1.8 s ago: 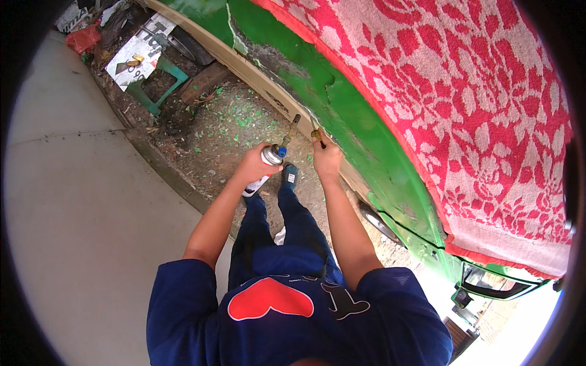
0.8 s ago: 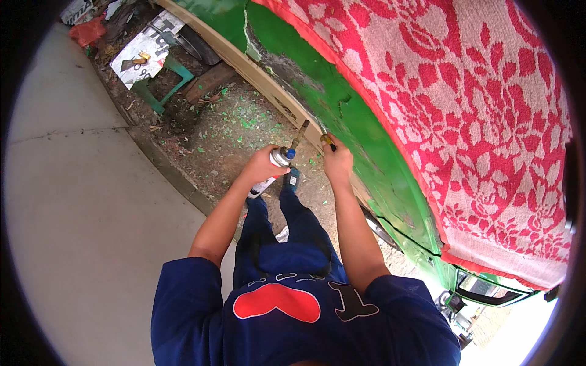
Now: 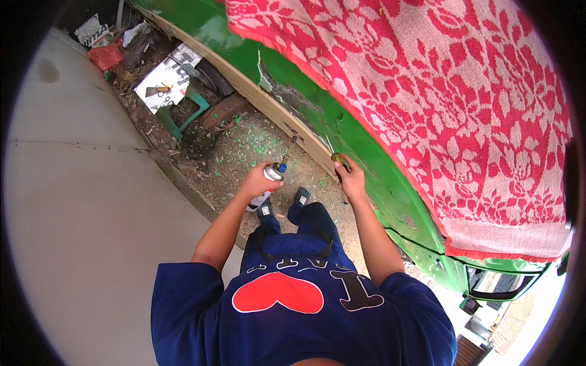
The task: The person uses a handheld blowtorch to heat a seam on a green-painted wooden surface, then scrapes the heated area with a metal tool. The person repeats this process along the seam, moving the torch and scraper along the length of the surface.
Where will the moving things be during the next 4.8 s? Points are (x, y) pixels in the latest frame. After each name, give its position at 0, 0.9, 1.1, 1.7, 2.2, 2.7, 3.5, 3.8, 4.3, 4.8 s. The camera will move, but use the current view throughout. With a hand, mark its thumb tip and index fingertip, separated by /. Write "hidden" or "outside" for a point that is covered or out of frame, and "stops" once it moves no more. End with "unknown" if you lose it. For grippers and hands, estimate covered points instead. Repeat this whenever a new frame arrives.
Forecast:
gas canister blowtorch: (274, 172) (259, 143) (260, 142) (258, 140) stops
yellow and black screwdriver: (337, 158) (305, 144) (302, 143) (305, 141) (304, 148) stops
left hand: (282, 184)/(272, 165) (268, 152)/(254, 138) (267, 150)/(256, 135) stops
right hand: (334, 164)/(338, 157) (300, 150)/(304, 145) (299, 148)/(303, 144) (300, 146)/(305, 143) (299, 153)/(303, 150) (301, 156)/(305, 153) stops

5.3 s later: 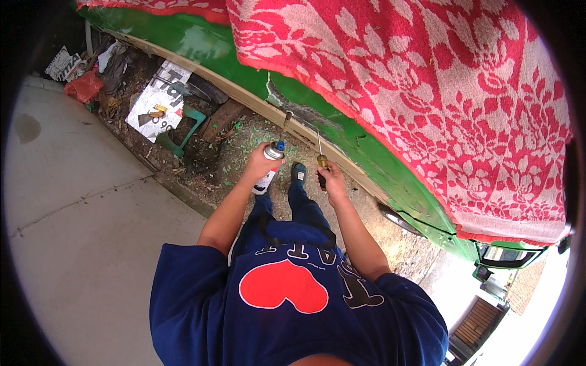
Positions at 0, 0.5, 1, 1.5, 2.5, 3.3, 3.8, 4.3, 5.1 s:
gas canister blowtorch: (275, 151) (275, 152) (275, 152) (274, 153) (272, 154) (266, 156) stops
yellow and black screwdriver: (321, 160) (322, 161) (322, 162) (322, 161) (313, 140) (310, 135) (307, 135) stops
left hand: (283, 161)/(272, 145) (285, 162)/(272, 145) (283, 162)/(271, 146) (284, 163)/(269, 147) (281, 164)/(268, 147) (274, 165)/(263, 147) stops
right hand: (319, 167)/(321, 162) (319, 168)/(321, 164) (320, 168)/(322, 164) (319, 170)/(322, 164) (313, 151)/(319, 137) (307, 138)/(310, 127) (305, 140)/(308, 130) (305, 139)/(309, 130) (305, 143)/(309, 135)

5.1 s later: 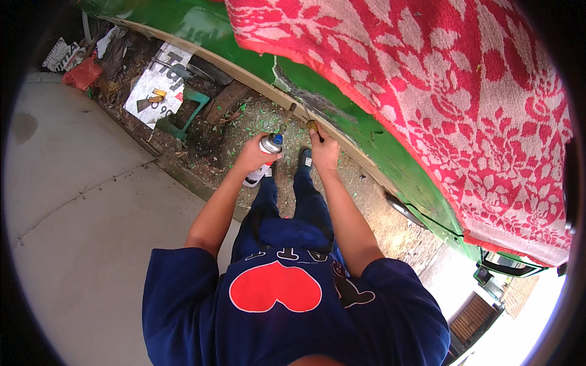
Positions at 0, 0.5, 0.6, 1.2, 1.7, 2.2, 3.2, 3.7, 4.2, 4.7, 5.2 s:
gas canister blowtorch: (271, 144) (273, 142) (275, 141) (276, 142) (273, 146) (274, 157) (278, 156) (279, 151) (280, 147) stops
yellow and black screwdriver: (312, 125) (312, 125) (312, 126) (315, 131) (323, 138) (314, 155) (314, 153) (312, 146) (313, 142) (313, 143) (325, 146)
left hand: (280, 156)/(269, 136) (283, 154)/(273, 134) (284, 153)/(273, 134) (285, 153)/(274, 134) (282, 158)/(269, 136) (281, 167)/(269, 143) (283, 167)/(271, 143) (284, 162)/(272, 140) (285, 157)/(273, 136) stops
right hand: (314, 132)/(319, 123) (313, 130)/(318, 122) (313, 131)/(319, 122) (313, 137)/(321, 126) (314, 151)/(321, 142) (297, 160)/(303, 158) (295, 161)/(305, 157) (294, 152)/(303, 151) (296, 146)/(303, 145) (296, 147)/(303, 146) (315, 157)/(322, 149)

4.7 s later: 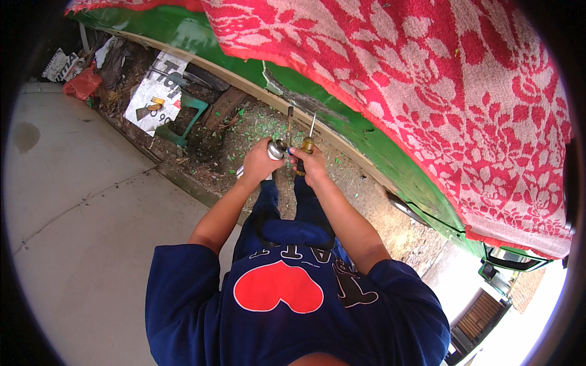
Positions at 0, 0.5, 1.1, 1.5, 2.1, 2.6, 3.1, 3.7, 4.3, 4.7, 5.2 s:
gas canister blowtorch: (276, 149) (276, 148) (278, 148) (277, 148) (273, 149) (265, 148) stops
yellow and black screwdriver: (308, 145) (320, 146) (321, 141) (318, 139) (311, 124) (305, 126) (305, 126) (308, 132) (305, 126) stops
left hand: (282, 160)/(269, 139) (284, 159)/(271, 138) (285, 159)/(272, 138) (284, 159)/(271, 138) (282, 160)/(270, 139) (275, 160)/(263, 140) stops
right hand: (291, 149)/(298, 148) (311, 158)/(318, 150) (318, 154)/(325, 142) (317, 151)/(325, 139) (312, 128)/(321, 126) (307, 129)/(315, 133) (308, 131)/(315, 137) (311, 134)/(320, 140) (306, 126)/(315, 131) (308, 130)/(317, 135) (307, 129)/(313, 136)

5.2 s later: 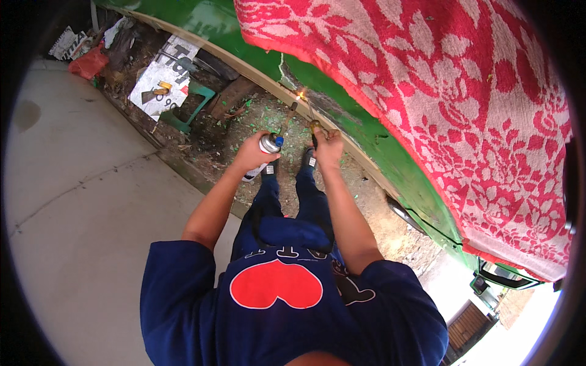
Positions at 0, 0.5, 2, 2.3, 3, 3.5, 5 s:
yellow and black screwdriver: (315, 126) (317, 129) (319, 129) (319, 129) (322, 129) (314, 125) (340, 145)
left hand: (277, 157)/(267, 134) (280, 158)/(271, 135) (282, 156)/(273, 133) (281, 155)/(271, 133) (280, 155)/(271, 133) (274, 156)/(263, 135) (288, 151)/(277, 130)
right hand: (316, 128)/(321, 135) (318, 129)/(324, 135) (318, 126)/(327, 134) (319, 129)/(328, 139) (319, 128)/(329, 132) (316, 126)/(325, 130) (335, 153)/(351, 151)

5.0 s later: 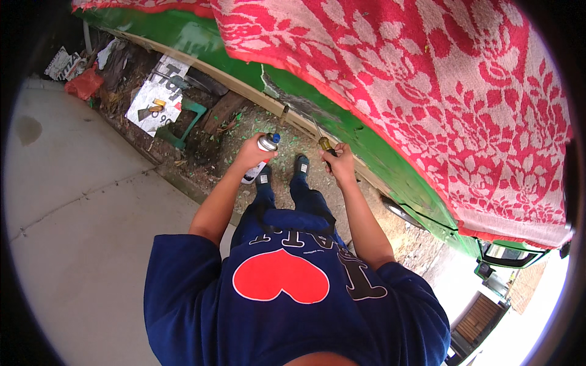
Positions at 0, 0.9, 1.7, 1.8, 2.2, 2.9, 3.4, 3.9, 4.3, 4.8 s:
yellow and black screwdriver: (325, 144) (329, 150) stops

